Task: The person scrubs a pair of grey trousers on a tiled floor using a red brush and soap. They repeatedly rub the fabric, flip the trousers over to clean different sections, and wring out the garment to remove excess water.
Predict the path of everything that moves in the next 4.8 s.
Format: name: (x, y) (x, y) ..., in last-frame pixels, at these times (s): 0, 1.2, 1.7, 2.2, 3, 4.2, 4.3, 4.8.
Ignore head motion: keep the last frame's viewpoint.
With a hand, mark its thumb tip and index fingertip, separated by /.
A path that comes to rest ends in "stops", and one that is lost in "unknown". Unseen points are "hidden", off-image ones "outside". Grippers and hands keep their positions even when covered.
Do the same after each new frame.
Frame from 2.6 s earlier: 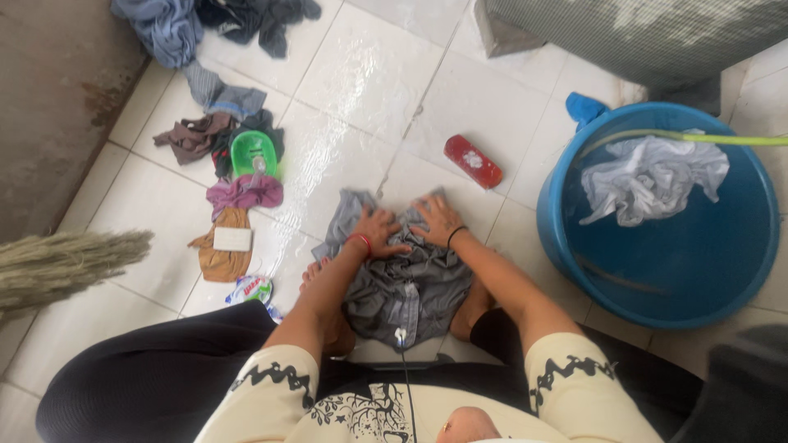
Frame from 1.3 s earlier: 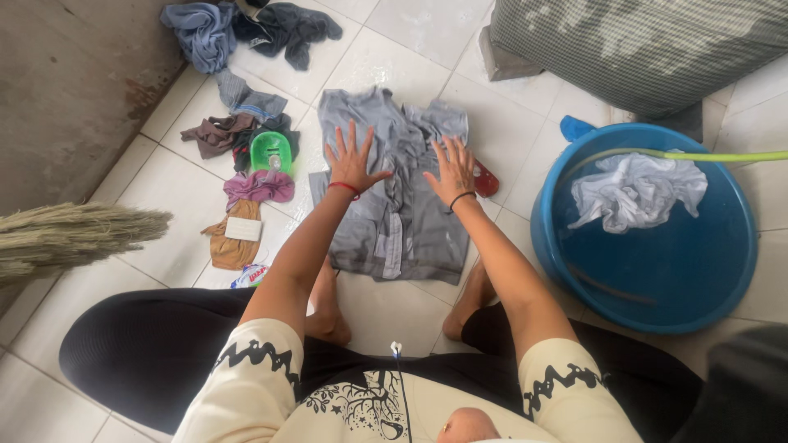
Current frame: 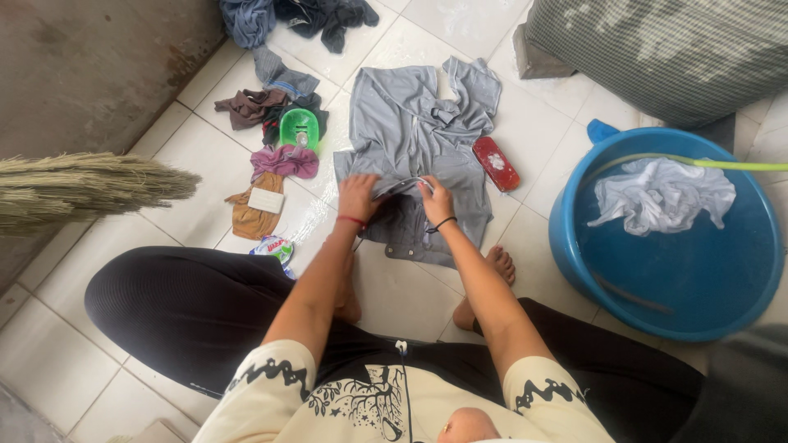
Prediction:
grey trousers: (416, 154) (418, 156) (432, 149) (417, 140) (430, 161) outside outside (426, 122)
red scrub brush: (496, 164) (498, 208) (513, 214) (513, 214) (513, 214) (513, 214) (513, 214) (511, 230)
left hand: (382, 198)/(372, 181) (411, 225)/(390, 215) (434, 239)/(392, 237) (410, 206)/(403, 201) (379, 210)/(379, 193) outside (375, 0)/outside (353, 194)/(364, 190)
right hand: (420, 185)/(423, 182) (483, 208)/(499, 186) (423, 172)/(411, 167) (459, 162)/(449, 138) (448, 151)/(454, 143) outside (564, 27)/outside (474, 228)/(488, 205)

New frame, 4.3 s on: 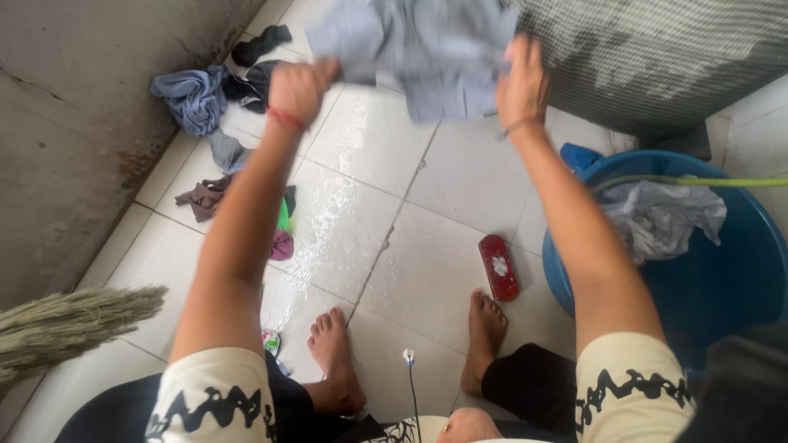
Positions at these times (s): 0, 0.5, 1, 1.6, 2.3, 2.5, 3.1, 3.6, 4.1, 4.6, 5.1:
grey trousers: (419, 52) (392, 179) (383, 169) (387, 170) (386, 164) (391, 163) (384, 175) (380, 178) stops
red scrub brush: (499, 267) (499, 280) (443, 213) (433, 240) (433, 240) (433, 240) (439, 211) (430, 220) (404, 244) (449, 173) (430, 214)
left hand: (315, 82)/(322, 76) (332, 265)/(342, 258) (386, 274)/(408, 248) (382, 253)/(385, 240) (371, 235)/(371, 231) (372, 227)/(374, 222) (384, 273)/(390, 254) (395, 288)/(401, 267) (406, 293)/(410, 274) (407, 301)/(413, 284) (406, 303)/(413, 285)
right hand: (508, 80)/(514, 53) (462, 278)/(471, 253) (439, 226)/(451, 191) (403, 271)/(402, 261) (407, 251)/(405, 245) (405, 251)/(402, 246) (432, 229)/(449, 205) (435, 245)/(444, 219) (403, 259)/(409, 235) (428, 185)/(445, 179) (416, 229)/(421, 215)

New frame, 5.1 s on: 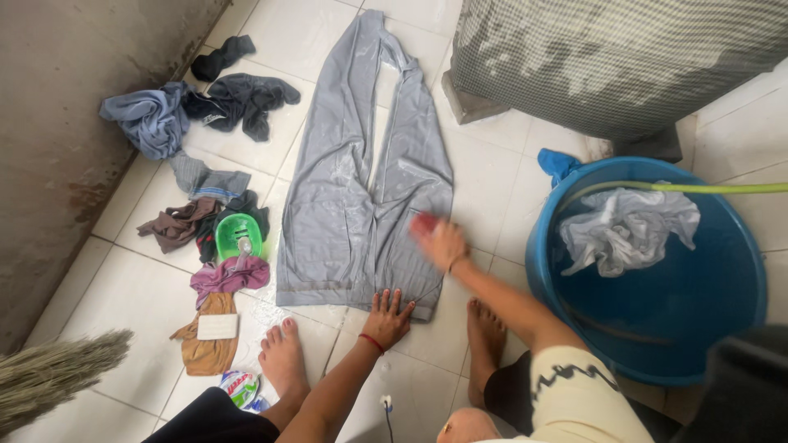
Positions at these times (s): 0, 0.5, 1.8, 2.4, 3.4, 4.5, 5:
grey trousers: (367, 191) (368, 190) (369, 211) (369, 216) (373, 198) (382, 213) (378, 220)
red scrub brush: (427, 229) (402, 291) (372, 219) (360, 197) (315, 188) (328, 212) (358, 301)
left hand: (407, 320)/(413, 301) (407, 323)/(412, 303) (394, 338)/(400, 319) (370, 336)/(371, 317) (370, 334)/(374, 314) (383, 326)/(379, 312) (392, 335)/(391, 331)
right hand: (413, 243)/(417, 228) (411, 261)/(420, 251) (378, 238)/(367, 219) (355, 219)/(356, 202) (312, 218)/(316, 204) (322, 213)/(318, 190) (363, 316)/(345, 298)

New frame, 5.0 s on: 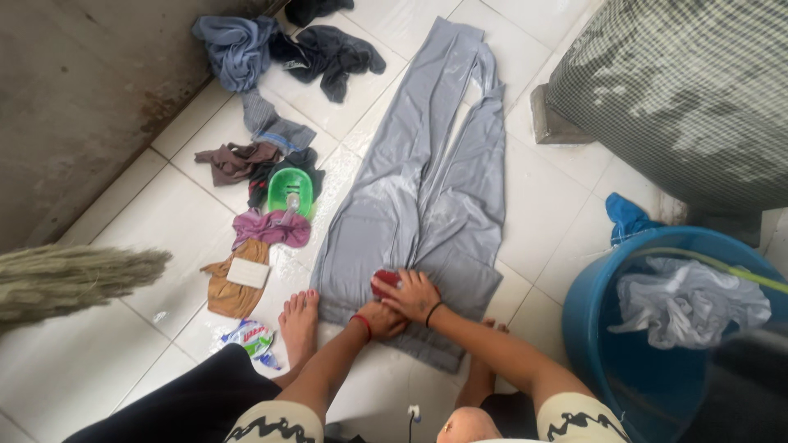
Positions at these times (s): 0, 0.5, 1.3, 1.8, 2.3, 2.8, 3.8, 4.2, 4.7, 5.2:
red scrub brush: (389, 284) (404, 233) (458, 228) (438, 277) (421, 279) (407, 261) (373, 225) (403, 129) (409, 121) (435, 218)
left hand: (405, 324)/(403, 319) (403, 320)/(396, 318) (428, 339)/(418, 332) (424, 338)/(410, 333) (426, 338)/(410, 333) (402, 317)/(416, 304) (406, 321)/(419, 312) (410, 321)/(424, 309) (412, 321)/(428, 306) (416, 288)/(409, 277)
right hand: (384, 298)/(372, 276) (394, 238)/(412, 233) (448, 241)/(443, 226) (434, 273)/(437, 259) (416, 283)/(413, 267) (403, 267)/(395, 245) (366, 225)/(370, 215) (382, 147)/(394, 141) (398, 132)/(404, 117) (424, 234)/(431, 204)

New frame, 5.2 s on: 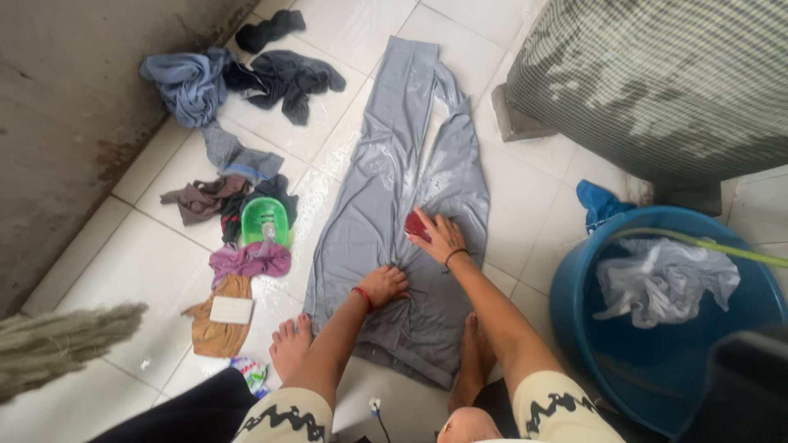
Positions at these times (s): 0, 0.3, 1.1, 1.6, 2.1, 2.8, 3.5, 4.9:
grey trousers: (401, 221) (399, 243) (400, 242) (402, 244) (403, 249) (411, 226) (412, 236) (405, 232)
red scrub brush: (420, 228) (397, 288) (421, 177) (452, 185) (432, 241) (434, 246) (433, 237) (427, 176)
left hand: (409, 299)/(401, 288) (402, 336)/(392, 332) (406, 336)/(397, 330) (408, 330)/(397, 326) (444, 198)/(437, 200) (474, 110)/(462, 115) (419, 221)/(413, 194) (418, 332)/(399, 330)
right hand: (410, 245)/(414, 215) (388, 298)/(376, 277) (407, 194)/(408, 171) (439, 198)/(442, 176) (425, 257)/(424, 234) (426, 259)/(424, 233) (427, 253)/(428, 224) (417, 189)/(418, 165)

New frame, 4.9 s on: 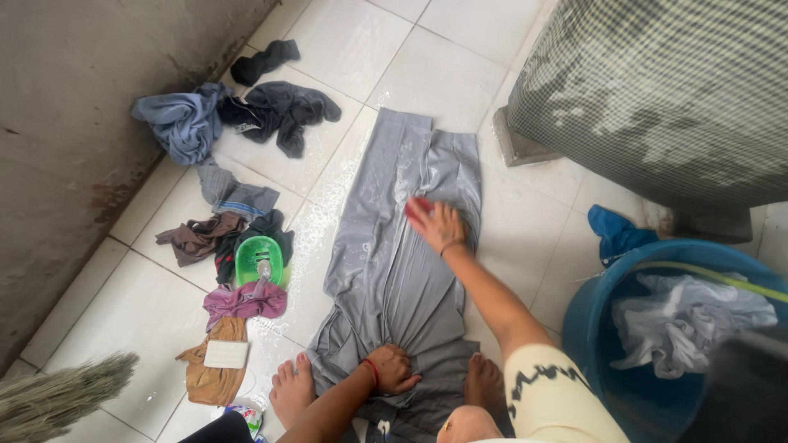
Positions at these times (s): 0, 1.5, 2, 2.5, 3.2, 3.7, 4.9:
grey trousers: (400, 271) (397, 272) (401, 284) (404, 273) (414, 271) (416, 266) (417, 293)
red scrub brush: (420, 212) (444, 216) (420, 238) (372, 327) (365, 271) (350, 289) (385, 198)
left hand: (417, 380)/(397, 376) (423, 384)/(438, 377) (427, 401)/(445, 392) (389, 373)/(393, 354) (398, 379)/(409, 357) (401, 377)/(411, 355) (410, 374)/(400, 369)
right hand: (410, 225)/(409, 201) (438, 226)/(435, 205) (412, 250)/(413, 228) (365, 338)/(355, 318) (355, 283)/(365, 264) (340, 308)/(344, 293) (367, 212)/(367, 185)

